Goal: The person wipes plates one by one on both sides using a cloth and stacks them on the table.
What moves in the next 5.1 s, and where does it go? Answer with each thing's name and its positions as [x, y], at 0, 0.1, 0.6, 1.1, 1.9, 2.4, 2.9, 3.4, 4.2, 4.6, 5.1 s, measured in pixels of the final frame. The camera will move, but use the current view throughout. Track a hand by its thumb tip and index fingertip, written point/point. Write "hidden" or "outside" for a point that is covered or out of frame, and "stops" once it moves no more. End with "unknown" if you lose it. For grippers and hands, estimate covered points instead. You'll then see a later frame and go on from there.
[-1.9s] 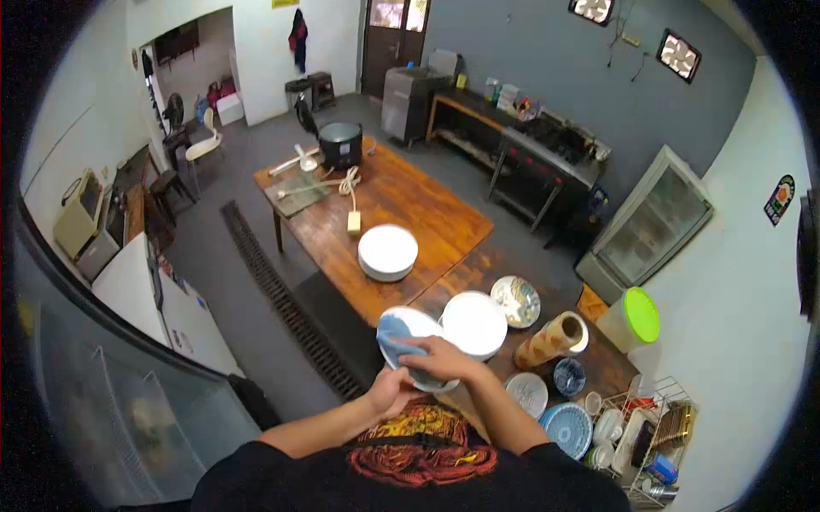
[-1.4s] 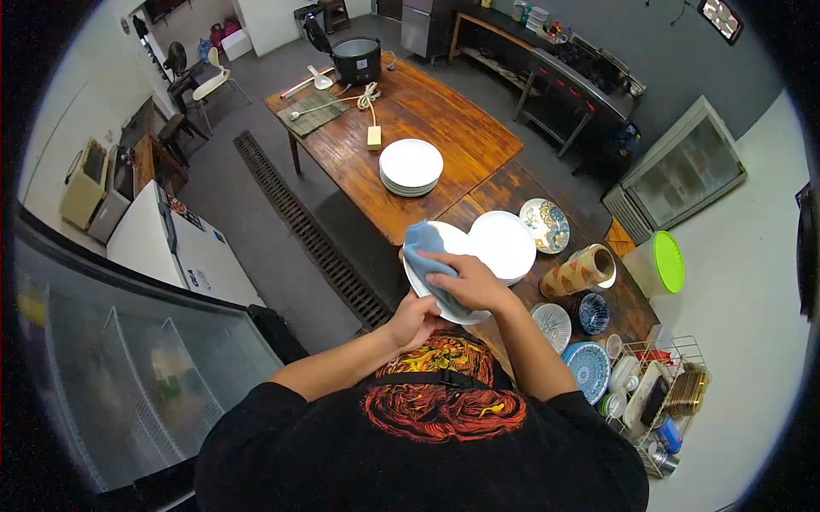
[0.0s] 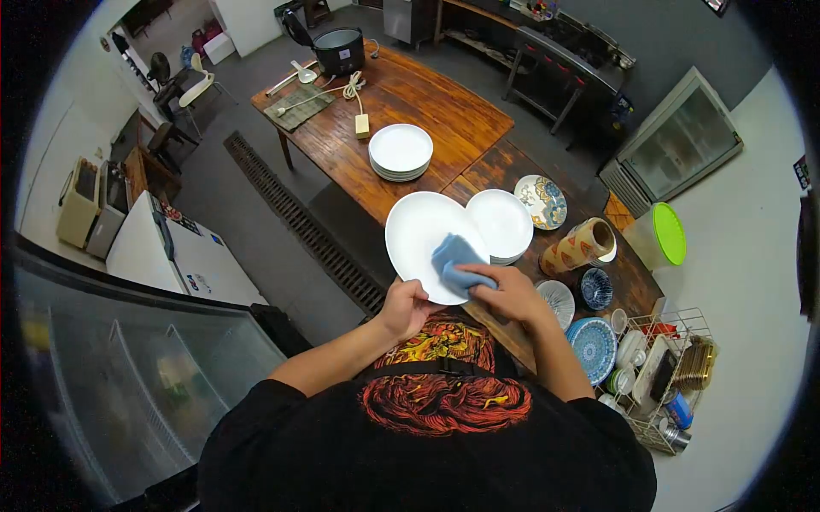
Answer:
blue cloth: [457, 264] [470, 256] [446, 269] [450, 272] [489, 261] [483, 253] [501, 266] [510, 255] [483, 253] [474, 266] [421, 236]
white plate: [436, 247] [435, 247] [437, 249] [438, 252] [455, 263] [492, 281] [510, 294] [515, 291] [482, 262] [450, 239] [421, 222]
left hand: [423, 297]/[432, 262] [423, 296]/[432, 262] [423, 298]/[433, 264] [424, 293]/[436, 263] [433, 308]/[444, 278] [465, 320]/[478, 289] [486, 330]/[495, 304] [497, 324]/[500, 301] [458, 300]/[468, 280] [429, 273]/[442, 252] [395, 252]/[414, 231]
right hand: [476, 292]/[464, 273] [480, 287]/[470, 264] [465, 296]/[457, 274] [470, 301]/[461, 281] [511, 286]/[500, 272] [498, 284]/[479, 267] [511, 299]/[496, 278] [511, 286]/[498, 266] [494, 283]/[474, 268] [486, 286]/[472, 280] [437, 261]/[426, 250]

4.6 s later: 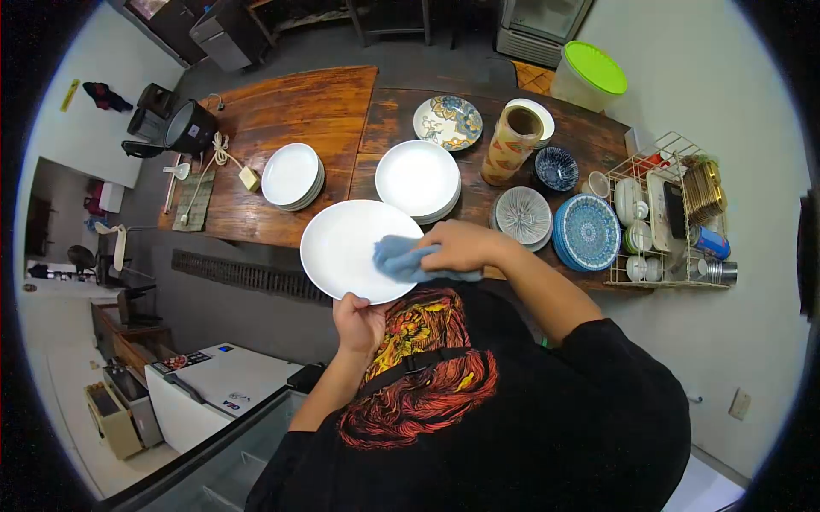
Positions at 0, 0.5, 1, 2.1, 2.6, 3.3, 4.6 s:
blue cloth: [402, 259] [330, 277] [329, 230] [413, 217] [366, 273] [356, 164] [427, 176]
white plate: [363, 251] [328, 256] [356, 263] [371, 235] [383, 206] [336, 270] [394, 234]
left hand: [364, 299]/[366, 265] [324, 302]/[331, 265] [339, 302]/[346, 263] [349, 268]/[359, 241] [361, 289]/[366, 253] [356, 291]/[368, 287] [404, 290]/[390, 257]
right hand: [425, 271]/[413, 269] [357, 291]/[346, 282] [342, 262]/[332, 242] [434, 266]/[414, 230] [394, 310]/[370, 284] [382, 173]/[368, 164] [408, 149]/[397, 169]

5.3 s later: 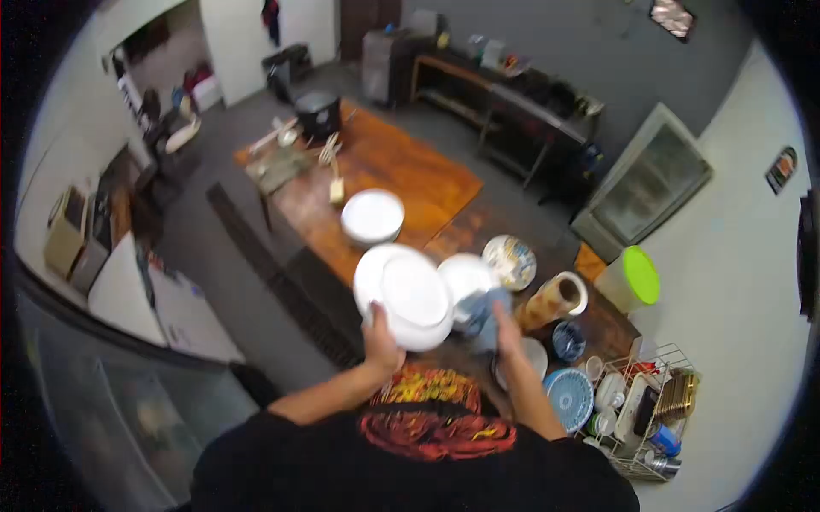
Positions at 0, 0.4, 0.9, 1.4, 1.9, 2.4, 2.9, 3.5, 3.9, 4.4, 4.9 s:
blue cloth: [480, 316] [408, 296] [402, 322] [466, 330] [473, 322] [478, 313] [407, 292] [395, 308] [450, 293] [478, 304] [438, 336]
white plate: [404, 297] [424, 333] [405, 312] [415, 325] [422, 327] [428, 332] [435, 345] [433, 342] [427, 336] [430, 330] [409, 312]
left hand: [371, 305]/[381, 294] [375, 306]/[414, 297] [370, 307]/[405, 303] [365, 309]/[394, 304] [372, 308]/[401, 304] [376, 306]/[410, 303] [389, 310]/[420, 309] [374, 304]/[416, 302] [373, 307]/[411, 305] [377, 306]/[412, 302] [363, 300]/[394, 292]
right hand: [494, 307]/[483, 308] [425, 327]/[420, 299] [424, 351]/[404, 327] [475, 356]/[465, 334] [480, 351]/[474, 329] [483, 333]/[483, 317] [423, 309]/[417, 295] [412, 332]/[404, 315] [458, 301]/[460, 303] [481, 307]/[482, 307] [444, 358]/[445, 341]

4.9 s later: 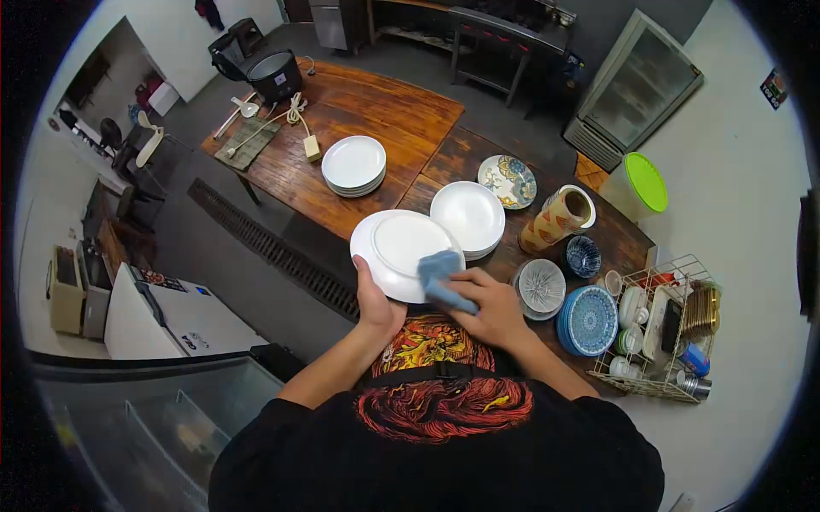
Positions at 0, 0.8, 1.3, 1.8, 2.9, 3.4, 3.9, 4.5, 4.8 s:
blue cloth: [442, 278] [402, 261] [400, 221] [417, 260] [386, 204] [332, 248] [400, 170] [422, 200] [370, 192]
white plate: [406, 256] [411, 264] [420, 269] [379, 265] [344, 242] [332, 221] [375, 229] [375, 230] [367, 196]
left hand: [354, 256]/[386, 237] [360, 261]/[395, 246] [366, 257]/[401, 245] [324, 264]/[355, 248] [279, 235]/[319, 224] [270, 230]/[307, 211] [306, 219]/[346, 203] [316, 222]/[353, 208] [311, 180]/[347, 171]
right hand: [454, 301]/[451, 281] [425, 285]/[410, 265] [414, 236]/[410, 222] [442, 280]/[419, 264] [392, 219]/[390, 208] [367, 271]/[334, 260] [413, 190]/[406, 176] [443, 228]/[421, 208] [392, 218]/[369, 204]

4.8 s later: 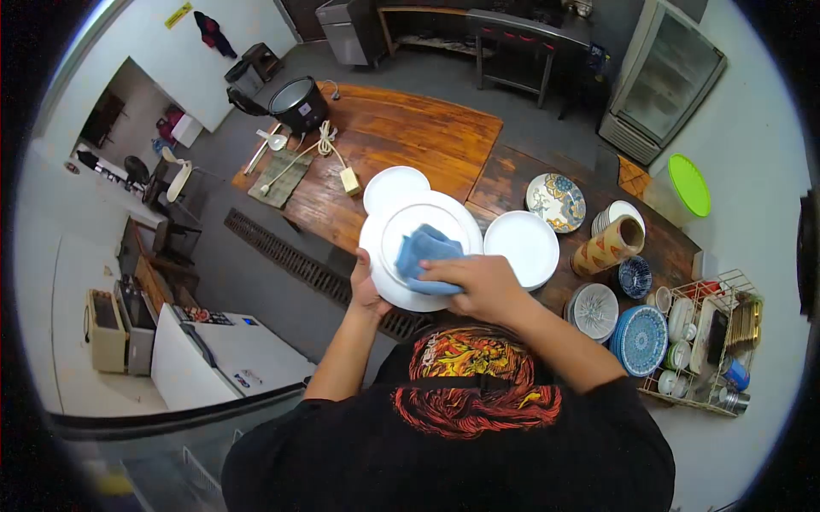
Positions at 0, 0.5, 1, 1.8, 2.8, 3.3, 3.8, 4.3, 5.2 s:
blue cloth: [428, 259] [496, 318] [496, 342] [496, 374] [386, 177] [377, 211] [458, 302] [526, 271] [604, 277]
white plate: [420, 248] [357, 186] [395, 191] stops
left hand: [361, 246]/[397, 226] [347, 197]/[346, 183] [393, 215]/[406, 196] [398, 220]/[409, 204] [373, 216]/[377, 220] [373, 216]/[378, 218] [373, 234]/[377, 241] [507, 262]/[521, 261] [610, 273]/[606, 258]
right hand: [454, 285]/[429, 272] [503, 329]/[503, 319] [494, 421]/[502, 423] [483, 384]/[493, 378] [401, 181]/[391, 172] [387, 214]/[385, 211] [465, 290]/[459, 294] [543, 269]/[535, 257] [607, 292]/[606, 275]

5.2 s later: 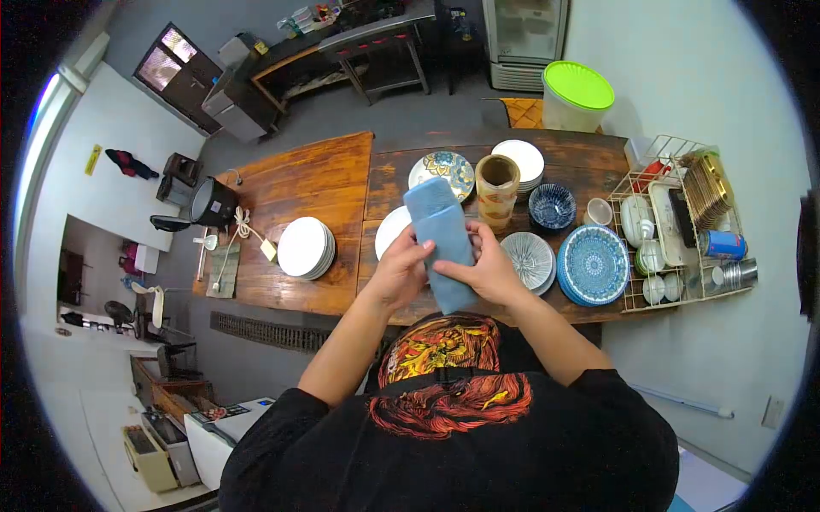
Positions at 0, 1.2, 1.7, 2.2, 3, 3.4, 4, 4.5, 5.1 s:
blue cloth: [441, 241] [505, 274] [518, 251] [524, 267] [496, 250] [381, 254] [322, 282] [294, 293] [290, 316]
white plate: [400, 233] [413, 242] [411, 241] [408, 241] [409, 269] [393, 289] [345, 306] [322, 319] [323, 327]
left hand: [430, 237]/[438, 221] [401, 274]/[401, 278] [392, 271]/[390, 271] [388, 264]/[387, 257] [401, 316]/[401, 284] [386, 330]/[396, 297] [336, 347]/[350, 316] [310, 355]/[324, 326] [313, 361]/[321, 333]
right hand: [451, 253]/[452, 235] [523, 280]/[530, 234] [546, 251]/[548, 227] [547, 251]/[543, 236] [498, 254]/[496, 238] [405, 261]/[405, 248] [334, 293]/[336, 284] [300, 305]/[309, 294] [301, 328]/[303, 316]

